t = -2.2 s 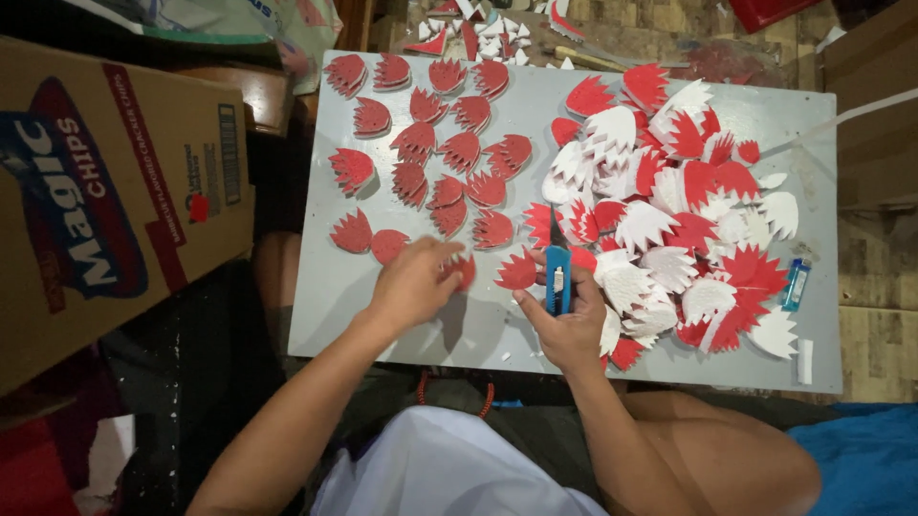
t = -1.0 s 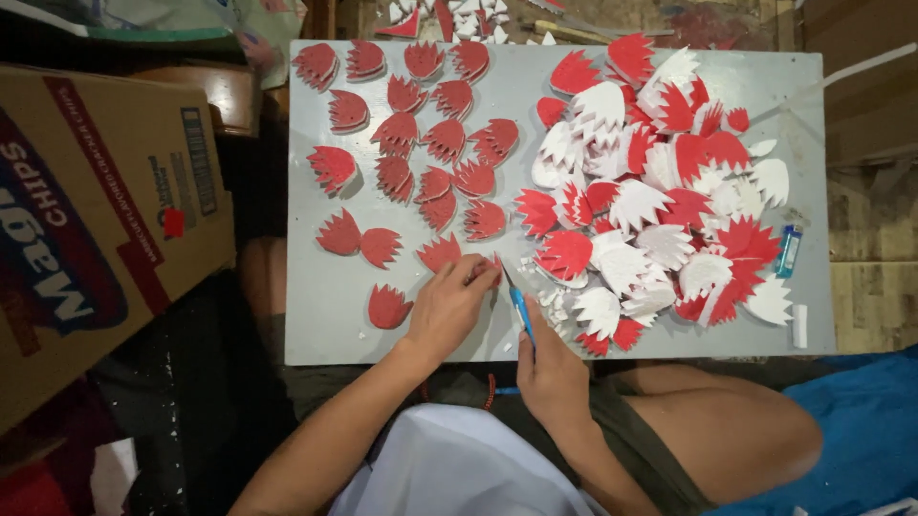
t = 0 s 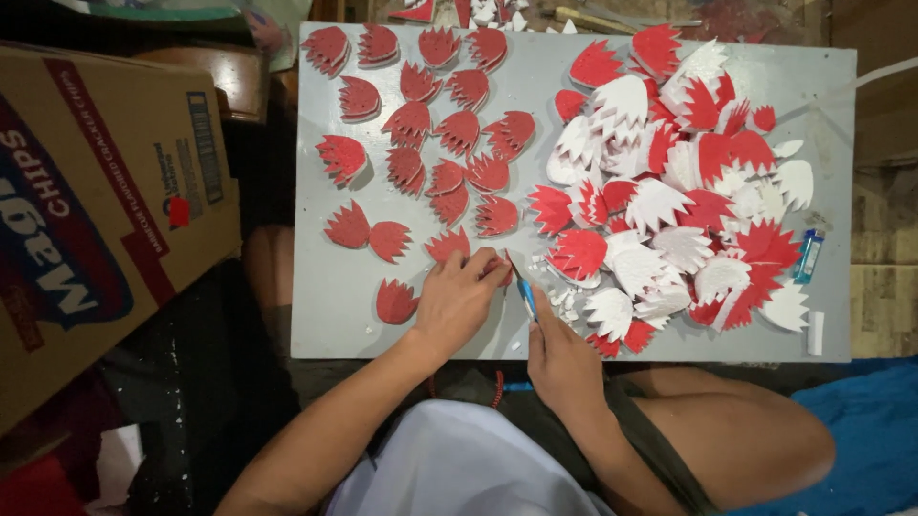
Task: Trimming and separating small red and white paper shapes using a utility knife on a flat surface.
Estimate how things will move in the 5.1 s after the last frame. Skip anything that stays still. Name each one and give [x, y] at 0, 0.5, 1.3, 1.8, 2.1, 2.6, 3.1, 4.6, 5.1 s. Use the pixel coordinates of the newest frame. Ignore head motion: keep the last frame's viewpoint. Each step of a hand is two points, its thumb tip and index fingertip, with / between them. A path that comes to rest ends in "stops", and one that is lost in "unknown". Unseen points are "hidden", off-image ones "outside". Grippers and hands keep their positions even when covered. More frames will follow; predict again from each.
blue utility knife: [525, 292] [521, 293] [549, 303] [539, 320] [539, 320] [537, 316] [531, 322] [539, 317] [555, 336]
small red jagged petal cutout: [498, 268] [498, 271] [499, 283] [500, 286] stops
left hand: [492, 276]/[503, 269] [492, 277]/[503, 270] [498, 290]/[501, 267] [497, 289]/[501, 284] [496, 289]/[503, 282] [498, 288]/[505, 282] [499, 287]/[503, 283] [503, 293]/[503, 284] [504, 294]/[502, 283]
right hand: [535, 326]/[535, 286] [531, 330]/[530, 287] [553, 334]/[557, 291] [553, 346]/[546, 305] [554, 345]/[546, 306] [550, 341]/[542, 303] [541, 350]/[539, 310] [555, 345]/[543, 306] [567, 370]/[562, 325]

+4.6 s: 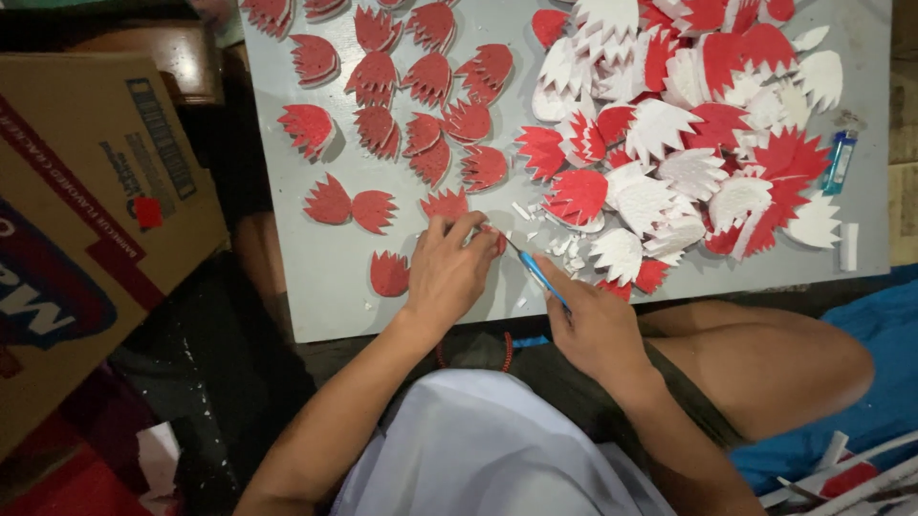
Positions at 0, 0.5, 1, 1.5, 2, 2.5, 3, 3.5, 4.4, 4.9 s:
blue utility knife: [534, 268] [552, 286] [531, 269] [529, 272] [537, 275] [531, 273] [552, 292] [539, 273] [554, 287] [531, 275]
right hand: [553, 295]/[536, 256] [568, 320]/[559, 274] [550, 297]/[537, 261] [548, 300]/[535, 259] [556, 305]/[544, 264] [553, 299]/[535, 261] [570, 319]/[556, 280] [557, 297]/[542, 260] [575, 316]/[559, 278] [548, 301]/[534, 263]

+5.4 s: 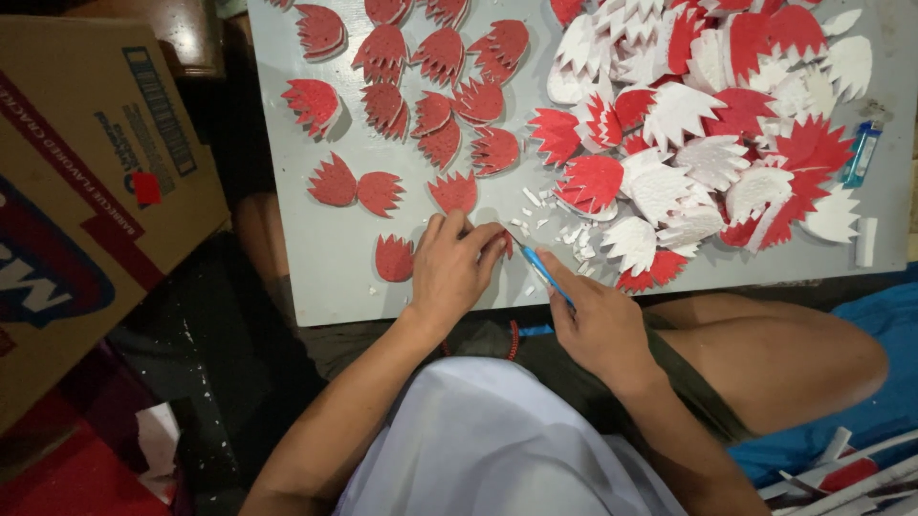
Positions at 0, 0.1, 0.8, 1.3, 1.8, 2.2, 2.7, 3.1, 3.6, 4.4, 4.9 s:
blue utility knife: [535, 264] [535, 264] [531, 284] [577, 281] [514, 198] [584, 242] [559, 177] [591, 161] [598, 165] [585, 165] [610, 161]
small red jagged petal cutout: [499, 244] [499, 244] [497, 245] [495, 243] [482, 237] [482, 225] [510, 208] [558, 197] [560, 194] [556, 200] [552, 183]
red jagged petal cutout: [453, 193] [453, 193] [453, 193] [453, 193] [453, 193] [453, 193] [453, 193] [453, 193] [479, 183] [562, 184] [560, 171]
left hand: [504, 241]/[498, 231] [504, 242]/[497, 232] [503, 241]/[496, 234] [507, 247]/[487, 222] [475, 238]/[470, 226] [473, 227]/[468, 214] [482, 219]/[473, 192] [459, 203]/[431, 175] [473, 201]/[446, 151] [544, 193]/[543, 167] [536, 180]/[528, 161]
right hand: [556, 291]/[539, 252] [554, 290]/[538, 252] [538, 320]/[538, 274] [585, 316]/[585, 266] [519, 226]/[522, 182] [578, 269]/[583, 235] [521, 214]/[553, 183] [567, 193]/[587, 163] [560, 208]/[592, 162] [564, 214]/[579, 186] [576, 205]/[593, 176]

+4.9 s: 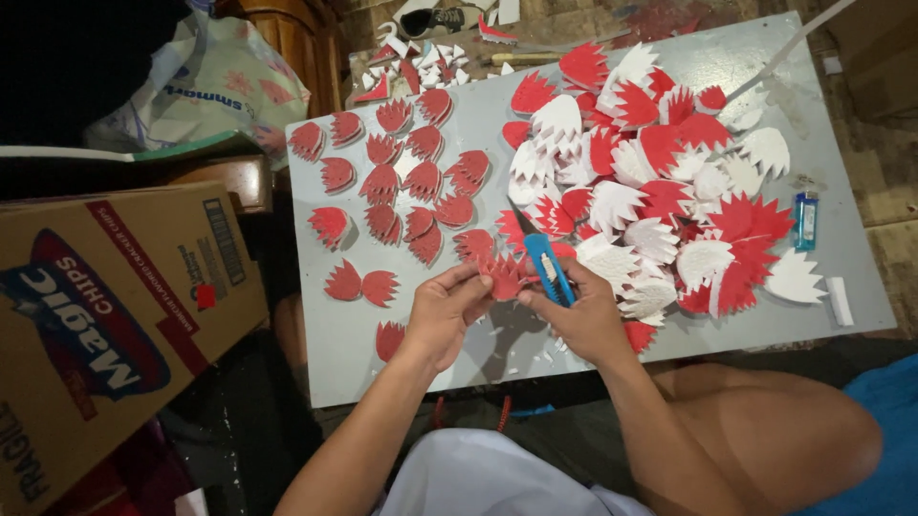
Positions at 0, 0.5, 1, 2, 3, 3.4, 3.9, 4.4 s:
blue utility knife: [544, 262] [546, 261] [513, 280] [519, 273] [524, 332] [525, 331] [519, 329] [517, 328]
small red jagged petal cutout: [503, 282] [505, 283] [406, 261] [485, 305] stops
red jagged petal cutout: [501, 274] [503, 276] [407, 259] [483, 302] stops
left hand: [489, 281]/[487, 266] [497, 286]/[492, 270] [392, 270]/[385, 259] [484, 329]/[507, 300] [498, 307]/[491, 280] [496, 309]/[493, 286] [498, 311]/[497, 294] [498, 308]/[499, 292]
right hand: [522, 298]/[534, 274] [529, 294]/[537, 275] [503, 307]/[500, 282] [499, 325]/[516, 302] [537, 368]/[536, 325] [533, 366]/[531, 322] [532, 364]/[526, 321] [530, 365]/[523, 320]

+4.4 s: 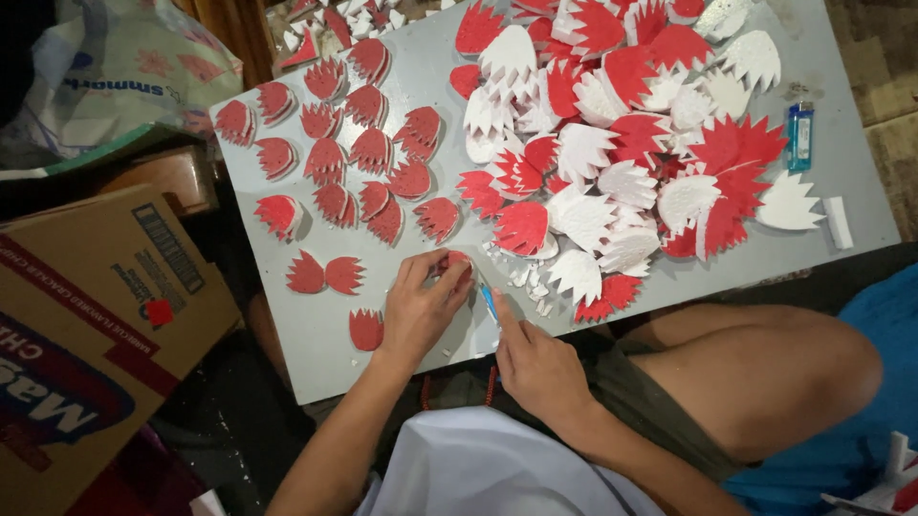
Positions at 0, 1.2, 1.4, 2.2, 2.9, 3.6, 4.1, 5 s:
blue utility knife: [488, 300] [485, 294] [510, 322] [515, 283] [520, 275] [453, 332] [455, 309] [459, 262]
small red jagged petal cutout: [455, 269] [455, 269] [454, 265] [390, 257] [397, 248] stops
red jagged petal cutout: [458, 268] [458, 268] [457, 264] [390, 257] [397, 248] stops
red jagged petal cutout: [366, 328] [366, 328] [366, 328] [366, 328] [366, 328] [366, 328] [355, 325] [418, 303]
red jagged petal cutout with white back: [306, 272] [306, 272] [306, 272] [306, 272] [306, 272] [306, 272] [306, 272] [332, 310]
red jagged petal cutout: [344, 274] [344, 274] [344, 274] [344, 274] [344, 274] [344, 274] [344, 274] [353, 298]
left hand: [467, 279]/[465, 262] [467, 277]/[464, 260] [463, 277]/[464, 256] [391, 264]/[391, 249] [395, 208]/[375, 188] [310, 306]/[305, 293] [370, 344]/[348, 300] [375, 319]/[333, 291]
right hand: [506, 337]/[494, 290] [504, 329]/[491, 285] [525, 369]/[520, 311] [513, 316]/[525, 280] [516, 307]/[522, 277] [470, 360]/[462, 333] [450, 341]/[453, 327] [433, 305]/[453, 291]

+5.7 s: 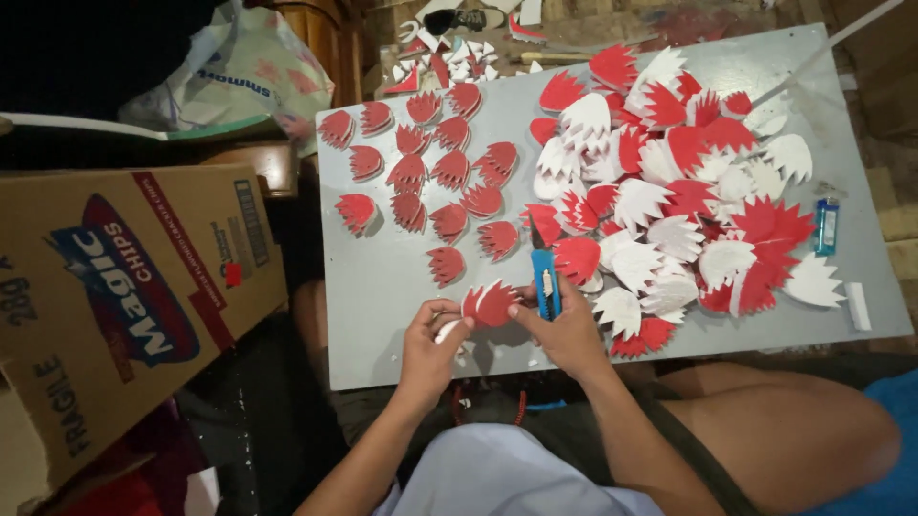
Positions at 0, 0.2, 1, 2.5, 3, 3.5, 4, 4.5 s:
blue utility knife: [545, 278] [550, 274] [549, 276] [580, 261] [565, 269] [575, 269] stops
red jagged petal cutout: [496, 305] [504, 306] [519, 309] [533, 290] [517, 307] [517, 299] [516, 283] [505, 289]
red jagged petal cutout with white back: [449, 334] [449, 339] [454, 306] hidden hidden hidden hidden hidden
red jagged petal cutout: [478, 302] [469, 304] [516, 309] [527, 288] [514, 303] [514, 294] [511, 281] [505, 281]
left hand: [471, 320]/[458, 309] [461, 316]/[453, 307] [455, 305]/[454, 268] [219, 353]/[181, 308] [501, 298]/[502, 282] [515, 305]/[506, 271] [506, 296]/[495, 271] [492, 299]/[482, 281]
right hand: [511, 309]/[532, 298] [517, 309]/[535, 294] [536, 310]/[540, 291] [552, 289]/[566, 282] [531, 301]/[551, 291] [531, 296]/[561, 290] [534, 289]/[561, 286] [532, 286]/[553, 285]

